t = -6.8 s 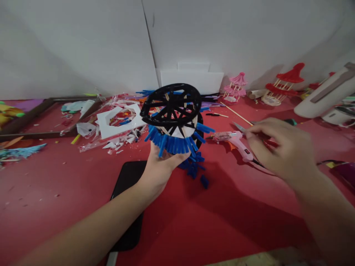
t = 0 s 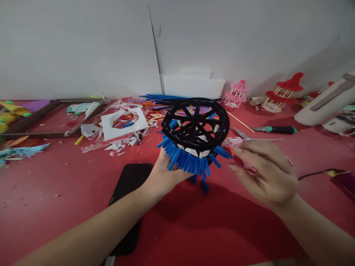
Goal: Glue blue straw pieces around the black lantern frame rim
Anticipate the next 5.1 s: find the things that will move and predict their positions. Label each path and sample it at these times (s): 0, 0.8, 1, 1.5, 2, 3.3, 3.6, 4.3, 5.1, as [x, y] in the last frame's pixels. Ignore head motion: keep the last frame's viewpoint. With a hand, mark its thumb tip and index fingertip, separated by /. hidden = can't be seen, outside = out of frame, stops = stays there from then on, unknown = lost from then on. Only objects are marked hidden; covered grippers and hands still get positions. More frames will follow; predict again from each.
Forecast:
black lantern frame with blue fringe: [194, 135] [199, 139] [188, 133] [177, 126] [181, 129] [192, 134] [193, 135] [196, 137] [172, 124]
short blue straw piece: hidden hidden hidden [202, 184] [203, 164] [220, 154] [219, 155] hidden hidden
left hand: [199, 168]/[182, 144] [202, 171]/[187, 146] [197, 164]/[179, 144] [194, 159]/[173, 141] [192, 161]/[172, 146] [198, 164]/[182, 144] [198, 168]/[183, 142] [202, 171]/[187, 146] [190, 153]/[171, 138]
right hand: [232, 162]/[231, 153] [230, 164]/[227, 167] [228, 167]/[230, 170] [207, 183]/[204, 185] [211, 166]/[207, 169] [226, 155]/[222, 152] [227, 155]/[223, 160] [226, 161]/[224, 165] [225, 156]/[224, 161]

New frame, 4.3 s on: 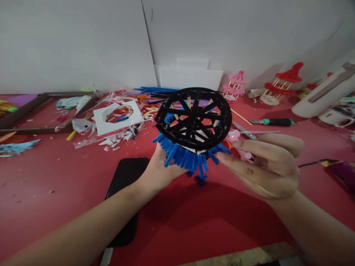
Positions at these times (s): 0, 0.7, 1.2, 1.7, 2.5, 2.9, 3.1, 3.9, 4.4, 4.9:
black lantern frame with blue fringe: [192, 130] [167, 116] [170, 116] [172, 116] [190, 126] [189, 125] [187, 125] [192, 127] [176, 119] [173, 116]
short blue straw piece: hidden hidden [198, 156] [212, 152] [214, 148] [214, 147] [215, 148] hidden hidden hidden
left hand: [198, 163]/[183, 140] [186, 146]/[167, 131] [190, 151]/[166, 133] [190, 152]/[166, 133] [194, 156]/[177, 148] [195, 157]/[178, 145] [195, 160]/[176, 133] [195, 163]/[181, 139] [191, 152]/[171, 134] [190, 149]/[170, 128]
right hand: [223, 153]/[220, 157] [221, 148]/[221, 153] [202, 154]/[200, 157] [217, 154]/[215, 159] [221, 154]/[214, 156] [220, 155]/[211, 154] [217, 155]/[216, 150] [222, 155]/[221, 160] [219, 156]/[219, 156] [203, 156]/[203, 161]

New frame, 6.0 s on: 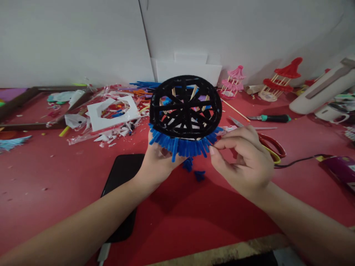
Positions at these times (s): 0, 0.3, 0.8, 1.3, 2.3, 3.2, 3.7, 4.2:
black lantern frame with blue fringe: [185, 118] [182, 117] [186, 117] [187, 118] [189, 119] [172, 110] [171, 110] [186, 116]
short blue straw piece: hidden hidden hidden hidden hidden [192, 150] [198, 147] [213, 139]
left hand: [198, 151]/[185, 143] [194, 150]/[181, 141] [197, 153]/[186, 140] [195, 153]/[184, 141] [195, 154]/[183, 145] [190, 144]/[173, 134] [190, 142]/[173, 135] [198, 154]/[184, 141]
right hand: [213, 146]/[216, 152] [211, 152]/[211, 144] [213, 145]/[212, 149] [213, 144]/[211, 149] [215, 147]/[214, 154] [196, 152]/[195, 154] [208, 148]/[204, 151] [220, 143]/[216, 146]

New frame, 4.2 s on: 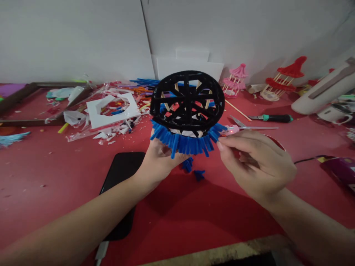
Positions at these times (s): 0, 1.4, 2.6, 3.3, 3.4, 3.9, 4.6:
black lantern frame with blue fringe: [186, 115] [189, 116] [191, 117] [191, 118] [192, 118] [191, 117] [194, 120]
left hand: [199, 153]/[184, 140] [196, 153]/[187, 141] [198, 155]/[186, 146] [197, 157]/[186, 140] [197, 159]/[185, 139] [197, 154]/[186, 137] [200, 161]/[189, 141]
right hand: [221, 142]/[217, 145] [217, 146]/[214, 150] [230, 167]/[217, 145] [230, 159]/[219, 139] [233, 155]/[221, 137] [220, 163]/[213, 150] [226, 164]/[216, 154]

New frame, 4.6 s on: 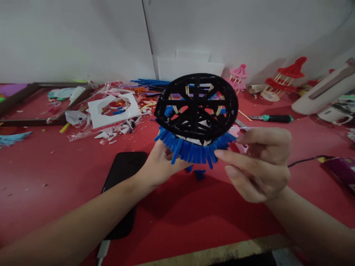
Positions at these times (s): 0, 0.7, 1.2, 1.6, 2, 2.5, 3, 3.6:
black lantern frame with blue fringe: [195, 120] [193, 121] [197, 129] [196, 129] [196, 131] [195, 129] [195, 131] [194, 132]
left hand: [201, 160]/[190, 141] [199, 156]/[185, 135] [190, 156]/[186, 144] [198, 170]/[190, 144] [200, 167]/[193, 138] [200, 166]/[191, 134] [201, 169]/[192, 137] [200, 166]/[189, 137]
right hand: [227, 164]/[216, 154] [236, 159]/[231, 149] [219, 145]/[215, 137] [218, 145]/[215, 149] [221, 146]/[216, 148] [222, 142]/[216, 145] [220, 144]/[216, 146] [224, 162]/[230, 163]

